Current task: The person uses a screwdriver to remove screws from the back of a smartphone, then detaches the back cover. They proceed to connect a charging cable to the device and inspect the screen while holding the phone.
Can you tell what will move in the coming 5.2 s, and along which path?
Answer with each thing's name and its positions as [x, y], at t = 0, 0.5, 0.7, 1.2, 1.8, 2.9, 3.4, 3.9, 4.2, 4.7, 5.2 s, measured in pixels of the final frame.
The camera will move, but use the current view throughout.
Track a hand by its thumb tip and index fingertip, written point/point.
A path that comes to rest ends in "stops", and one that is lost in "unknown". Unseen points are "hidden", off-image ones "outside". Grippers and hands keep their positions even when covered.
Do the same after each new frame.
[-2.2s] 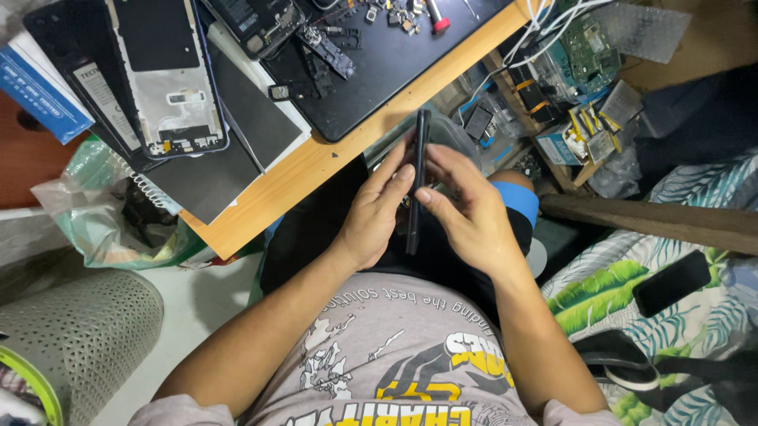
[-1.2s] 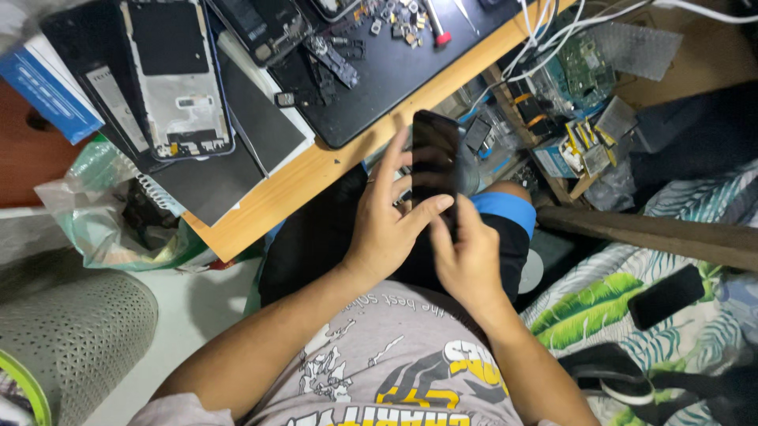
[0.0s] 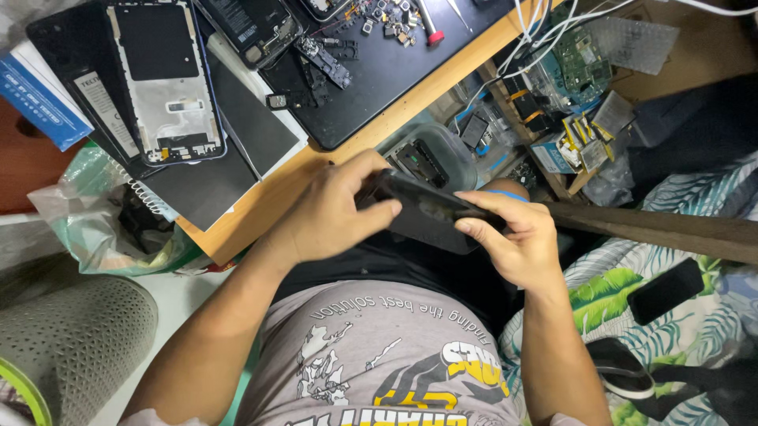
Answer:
dark blue smartphone: [431, 211] [410, 206] [408, 209] [434, 206] [424, 206] [403, 193] [405, 194] [429, 197] [433, 195] [415, 189] [412, 202]
left hand: [397, 205]/[389, 184] [403, 212]/[402, 196] [396, 220]/[393, 205] [420, 218]/[410, 206] [417, 208]/[425, 188] [391, 189]/[388, 174] [392, 198]/[389, 182] [407, 213]/[409, 190] [402, 211]/[406, 190] [389, 200]/[379, 175] [395, 196]/[411, 163]
right hand: [460, 225]/[460, 199] [446, 221]/[452, 204] [437, 221]/[444, 202] [440, 208]/[449, 196] [428, 216]/[438, 193] [415, 208]/[424, 188] [425, 208]/[441, 185] [447, 202]/[459, 182] [452, 201]/[465, 185] [453, 191]/[471, 167] [405, 225]/[437, 156]

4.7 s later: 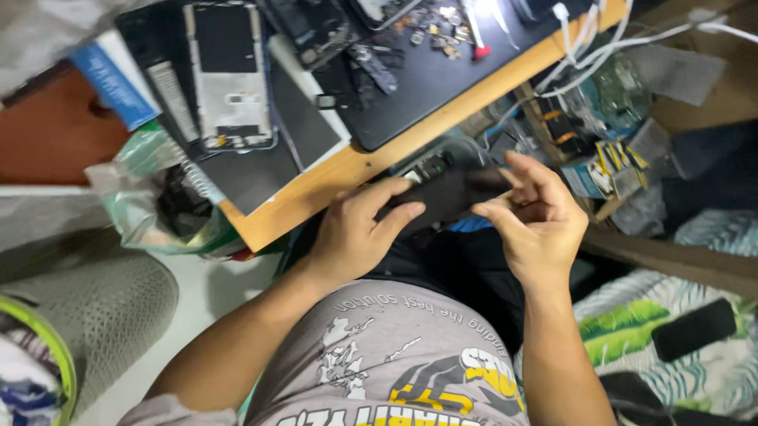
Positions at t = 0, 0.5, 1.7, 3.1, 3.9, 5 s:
dark blue smartphone: [443, 198] [440, 210] [466, 197] [449, 202] [472, 223] [460, 190]
left hand: [417, 206]/[410, 182] [424, 203]/[440, 173] [446, 206]/[443, 179] [430, 185]/[437, 187] [448, 234]/[447, 216] [446, 200]/[433, 219]
right hand: [480, 202]/[499, 181] [431, 231]/[467, 167] [478, 217]/[490, 204] [479, 234]/[490, 218] [514, 243]/[516, 226] [455, 240]/[514, 190]

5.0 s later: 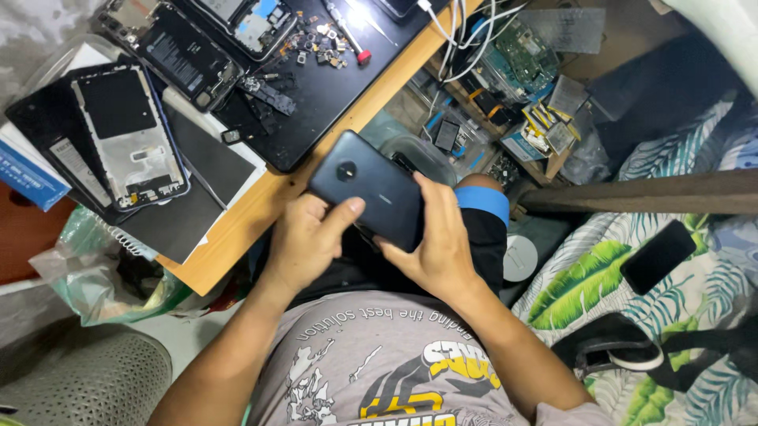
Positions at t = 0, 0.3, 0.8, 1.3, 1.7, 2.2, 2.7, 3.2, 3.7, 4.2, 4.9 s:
dark blue smartphone: [372, 189] [376, 183] [375, 187] [388, 179] [398, 214] [398, 216] [363, 233] [360, 222] [405, 229] [384, 159] [362, 152]
white charging cable: [436, 97] [436, 97] [436, 97] [436, 97] [436, 97] [436, 97] [436, 97] [430, 100] [410, 134] [437, 227] [420, 235]
left hand: [359, 202]/[357, 223] [374, 211]/[376, 210] [372, 203]/[371, 213] [386, 189]/[388, 164] [388, 203]/[388, 210] [386, 205]/[388, 213] [362, 217]/[373, 207] [370, 213]/[344, 185] [403, 245]/[414, 208] [390, 160]/[392, 137] [368, 158]/[353, 142]
right hand: [383, 238]/[417, 178] [377, 243]/[415, 179] [369, 252]/[417, 181] [417, 227]/[378, 240] [441, 207]/[413, 251] [438, 201]/[410, 245] [450, 151]/[445, 154] [417, 106]/[414, 108] [416, 112]/[406, 118] [459, 258]/[444, 245] [562, 297]/[563, 284]

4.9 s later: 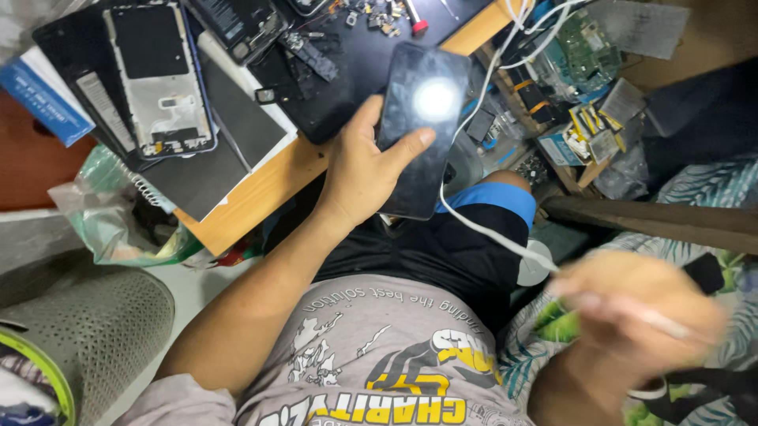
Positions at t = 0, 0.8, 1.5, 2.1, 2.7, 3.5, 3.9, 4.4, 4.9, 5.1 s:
dark blue smartphone: [420, 130] [342, 93] [325, 98] [338, 107] [367, 113] [363, 105] [342, 88] [393, 117] [395, 119] [400, 118]
white charging cable: [474, 226] [416, 114] [431, 112] [441, 131] [470, 129] [493, 137] [457, 121] [449, 103] [441, 98] [441, 98]
left hand: [427, 137]/[412, 118] [356, 133]/[330, 80] [342, 135]/[314, 83] [352, 139]/[329, 92] [360, 124]/[367, 105] [369, 131]/[359, 96] [370, 142]/[334, 83] [391, 166]/[375, 114] [347, 116]/[380, 116] [352, 114]/[386, 115]
right hand: [615, 314]/[619, 302] [407, 203]/[409, 186] [422, 184]/[413, 184] [442, 177]/[423, 181] [429, 204]/[439, 178] [436, 194]/[447, 186] [419, 187]/[426, 180] [412, 186]/[412, 176] stops

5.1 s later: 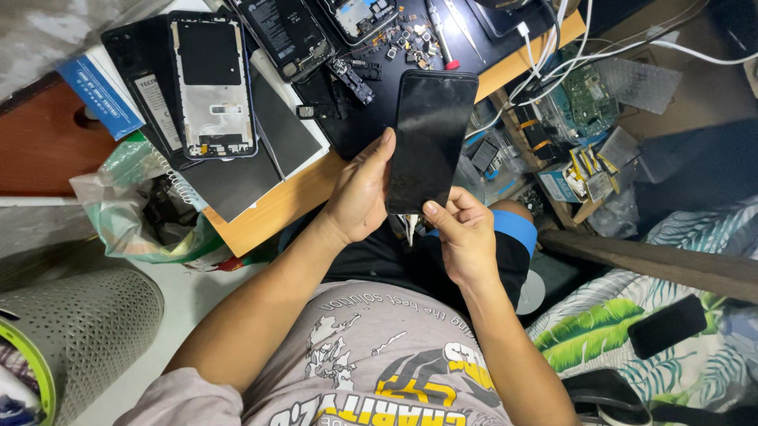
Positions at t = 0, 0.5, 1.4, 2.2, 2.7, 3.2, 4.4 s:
dark blue smartphone: [429, 142] [429, 143] [434, 149] [430, 148] [418, 146] [420, 147] [417, 158]
left hand: [387, 135]/[418, 138] [385, 134]/[421, 137] [393, 136]/[451, 147] [390, 135]/[446, 143] [371, 128]/[441, 141] [372, 129]/[441, 142] [368, 135]/[445, 150]
right hand: [427, 205]/[429, 193] [428, 206]/[429, 193] [424, 208]/[423, 200] [424, 209]/[422, 197] [421, 216]/[422, 202] [422, 216]/[425, 201] [423, 225]/[473, 150]

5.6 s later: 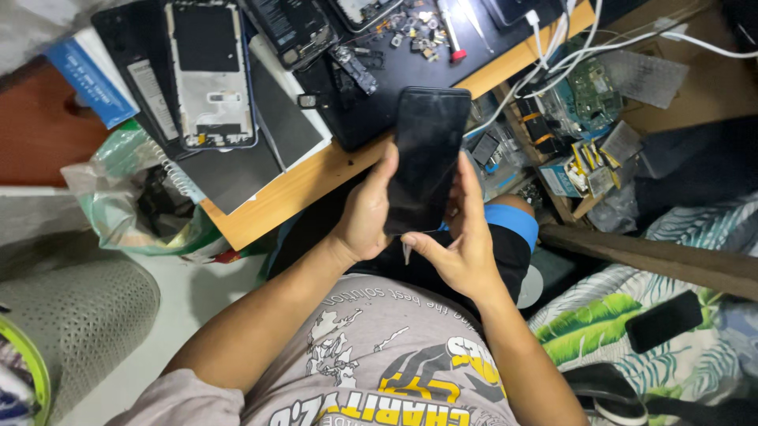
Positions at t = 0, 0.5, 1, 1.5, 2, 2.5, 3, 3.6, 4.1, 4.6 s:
dark blue smartphone: [425, 160] [424, 172] [401, 185] [405, 187] [401, 188] [407, 189] [416, 187] [414, 178] [392, 157] [372, 139]
white charging cable: [489, 121] [489, 121] [489, 121] [489, 121] [489, 121] [489, 121] [489, 121] [489, 121] [489, 121] [475, 133]
left hand: [387, 148]/[443, 150] [377, 144]/[448, 141] [331, 120]/[424, 138] [345, 124]/[426, 136] [343, 124]/[424, 141] [342, 128]/[427, 142] [360, 122]/[435, 141] [357, 129]/[454, 146] [320, 108]/[424, 122] [315, 113]/[397, 101]
right hand: [402, 241]/[460, 154] [400, 238]/[463, 156] [386, 249]/[443, 165] [389, 251]/[446, 167] [386, 251]/[444, 169] [392, 254]/[445, 167] [399, 251]/[454, 169] [389, 249]/[455, 157] [392, 258]/[438, 171] [417, 226]/[423, 226]

